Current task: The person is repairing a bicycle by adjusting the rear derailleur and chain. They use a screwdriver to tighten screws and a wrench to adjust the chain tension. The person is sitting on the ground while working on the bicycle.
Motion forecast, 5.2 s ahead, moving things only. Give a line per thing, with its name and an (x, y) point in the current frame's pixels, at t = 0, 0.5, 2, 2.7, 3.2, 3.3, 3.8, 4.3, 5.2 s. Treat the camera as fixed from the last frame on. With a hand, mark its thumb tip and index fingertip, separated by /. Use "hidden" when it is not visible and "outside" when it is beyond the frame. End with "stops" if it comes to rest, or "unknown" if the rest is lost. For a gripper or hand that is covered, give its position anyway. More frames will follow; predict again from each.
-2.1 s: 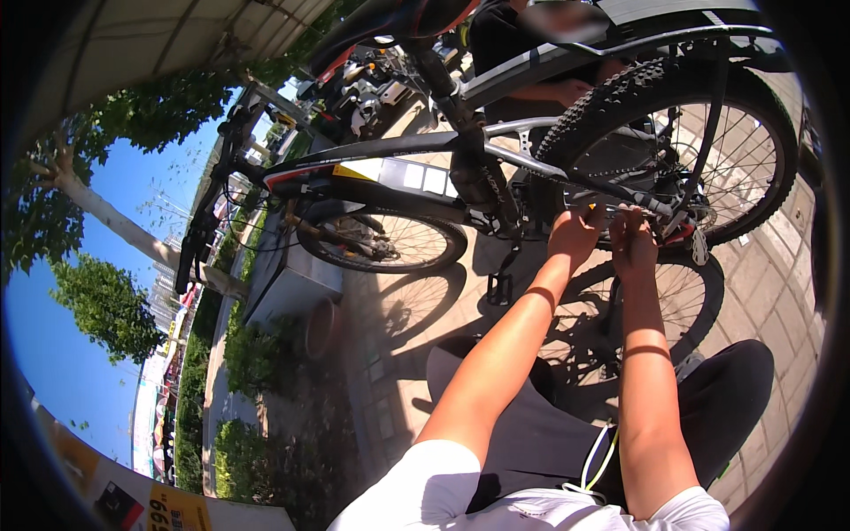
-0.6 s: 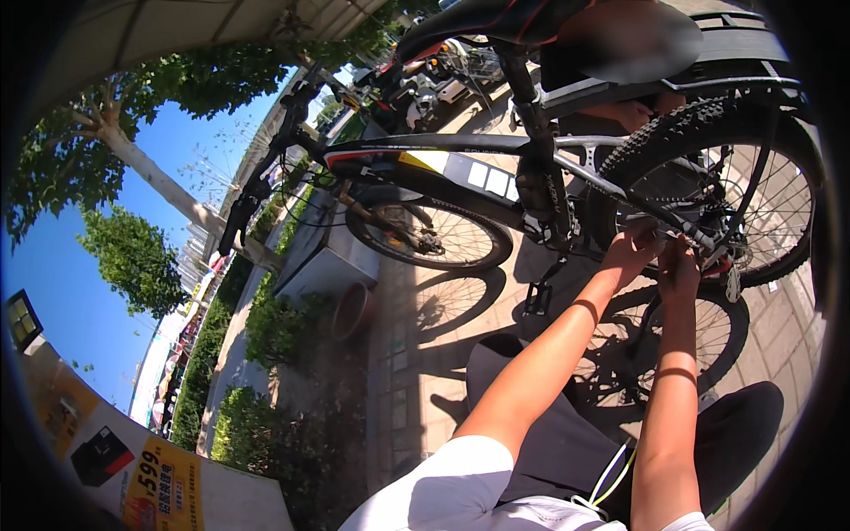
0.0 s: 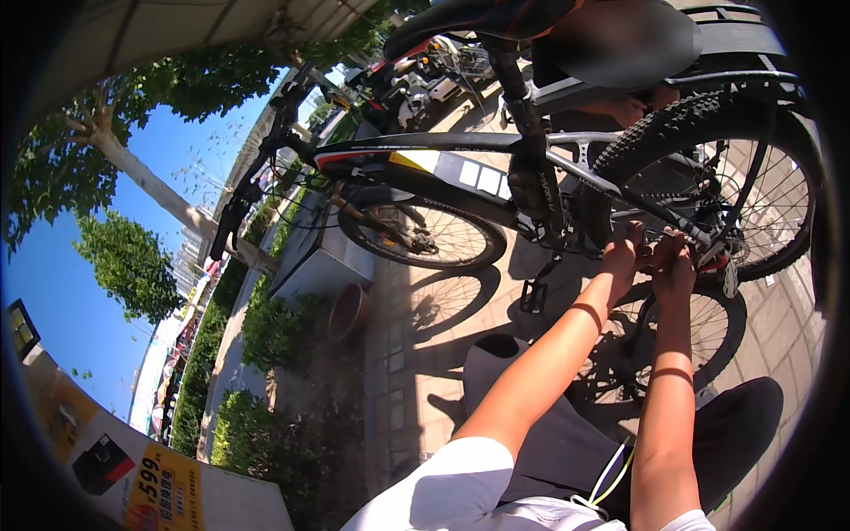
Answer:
left hand: (637, 225)/(645, 230) (623, 206)/(629, 225) (634, 215)/(643, 224) (629, 225)/(637, 222) (634, 220)/(644, 230) (628, 218)/(637, 228) (619, 212)/(631, 212) (621, 209)/(631, 216) (610, 215)/(604, 213)
right hand: (676, 240)/(673, 229) (665, 235)/(662, 229) (670, 248)/(672, 238) (672, 241)/(675, 237) (673, 235)/(670, 236) (671, 238)/(670, 237) (654, 238)/(658, 225) (650, 228)/(656, 218) (649, 241)/(641, 241)

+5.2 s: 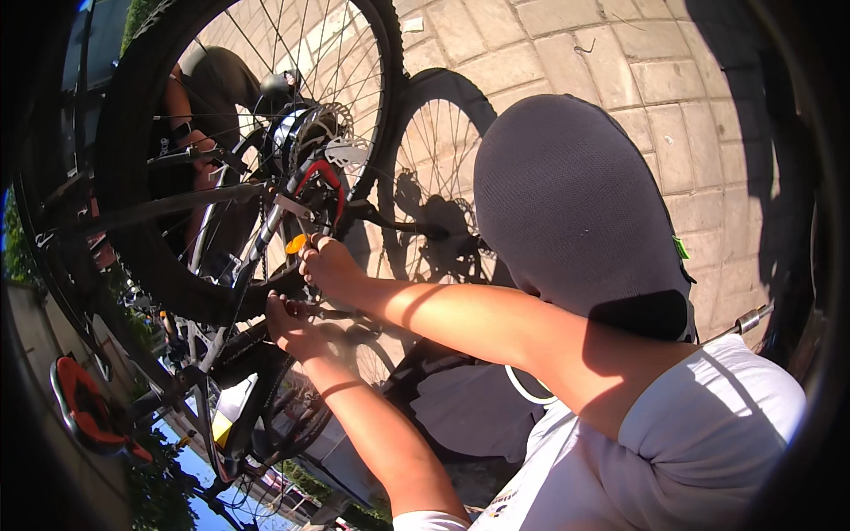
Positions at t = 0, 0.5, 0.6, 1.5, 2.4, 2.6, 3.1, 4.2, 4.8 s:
silver L-shaped hex key: (304, 250) (332, 190) (321, 197) (330, 184) (301, 276) (296, 275) (294, 272) (288, 273) (286, 277)
left hand: (270, 295)/(273, 288) (286, 219)/(290, 209) (283, 227)/(284, 216) (294, 214)/(293, 211) (305, 301)/(291, 292) (295, 302)/(282, 292) (287, 306)/(276, 297) (263, 299)/(274, 289) (265, 296)/(272, 288)
right hand: (300, 252)/(301, 256) (327, 207)/(322, 204) (321, 220)/(316, 213) (323, 199)/(324, 204) (299, 247)/(298, 253) (294, 241)/(294, 251) (294, 246)/(291, 254) stops

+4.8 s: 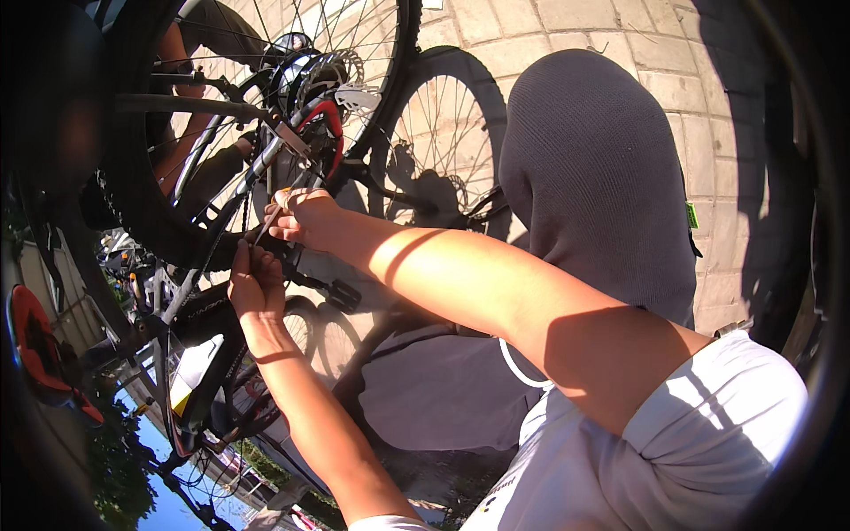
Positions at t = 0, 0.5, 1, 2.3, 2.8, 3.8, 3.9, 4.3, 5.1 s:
silver L-shaped hex key: (267, 223) (287, 194) hidden (304, 192) (275, 217) (273, 228) (273, 229) (295, 205) (344, 158)
left hand: (241, 240)/(250, 233) (265, 198)/(273, 196) (250, 203)/(265, 199) (241, 243)/(240, 213) (250, 239)/(261, 227) (219, 253)/(227, 247) (220, 253)/(227, 247) (288, 179)/(285, 171) (298, 158)/(307, 160)
right hand: (277, 191)/(273, 199) (302, 161)/(295, 166) (302, 161)/(300, 163) (305, 158)/(298, 167) (294, 177)/(290, 183) (278, 189)/(281, 195) (278, 191)/(279, 196) (283, 200)/(285, 205) (330, 162)/(328, 163)

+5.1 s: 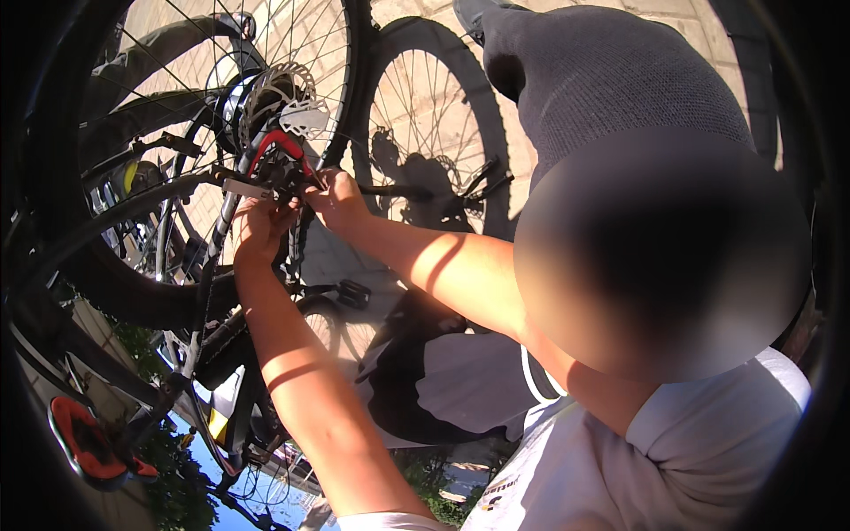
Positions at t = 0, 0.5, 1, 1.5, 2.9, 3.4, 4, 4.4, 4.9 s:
silver L-shaped hex key: (315, 179) (306, 175) (306, 238) (304, 247) (334, 229) (324, 239) (324, 250) (320, 242) (317, 244)
left hand: (271, 187)/(281, 186) (268, 197)/(277, 193) (263, 194)/(276, 201) (263, 207)/(269, 212) (438, 188)/(441, 190) (284, 203)/(277, 186) stops
right hand: (302, 188)/(300, 188) (293, 190)/(294, 198) (285, 187)/(291, 198) (290, 199)/(288, 203) (305, 176)/(309, 178) (300, 186)/(295, 193) (293, 199)/(292, 209) (294, 193)/(292, 200) (291, 186)/(292, 197)

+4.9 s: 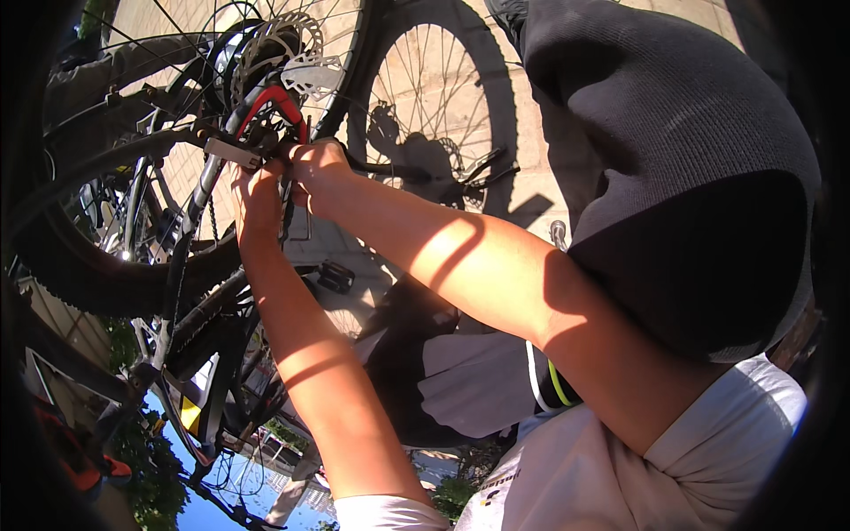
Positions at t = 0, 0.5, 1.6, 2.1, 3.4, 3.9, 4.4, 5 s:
silver L-shaped hex key: (308, 218) (318, 206) (459, 137) (471, 159) hidden (311, 127) (295, 112) (284, 123)
left hand: (276, 163)/(273, 148) (262, 172)/(260, 147) (395, 207)/(399, 207) (400, 202)/(403, 202) (240, 193)/(245, 179) (253, 180)/(245, 174) (271, 155)/(260, 154) (267, 162)/(261, 158)
right hand: (285, 149)/(285, 162) (290, 152)/(292, 158) (464, 142)/(473, 140) (467, 164)/(479, 160) (231, 175)/(243, 199) (298, 133)/(300, 149) (267, 126)/(269, 133) (261, 137)/(264, 142)

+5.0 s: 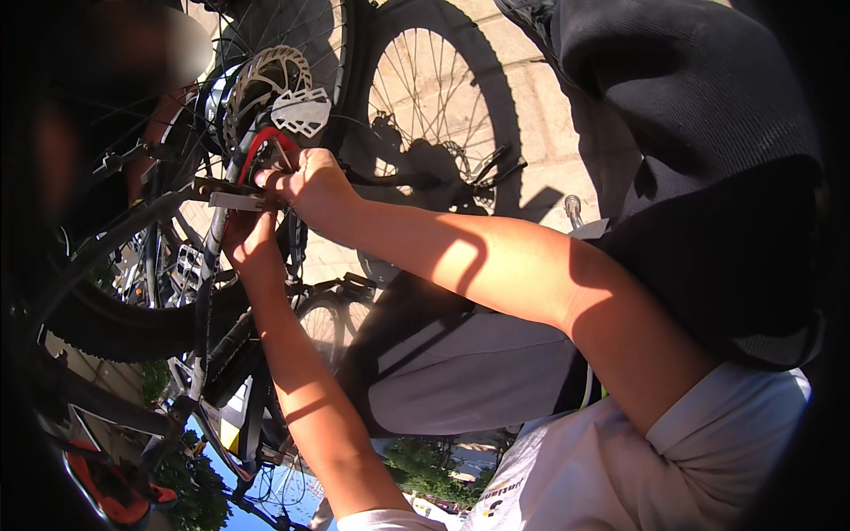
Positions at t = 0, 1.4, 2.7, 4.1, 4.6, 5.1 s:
silver L-shaped hex key: (283, 157) (287, 151) (279, 153) (268, 146) (302, 131) (460, 89)
black disc brake caliper: (270, 186) (272, 177) (271, 175) (273, 172) (295, 166) (382, 139)
left hand: (273, 196)/(266, 192) (269, 199)/(263, 184) (263, 199)/(260, 183) (265, 205)/(254, 177) (301, 194)/(286, 163) (384, 162)/(367, 139)
right hand: (262, 174)/(266, 177) (265, 155)/(272, 163) (264, 162)/(273, 182) (269, 163)/(286, 172) (299, 145)/(305, 149) (447, 99)/(452, 101)

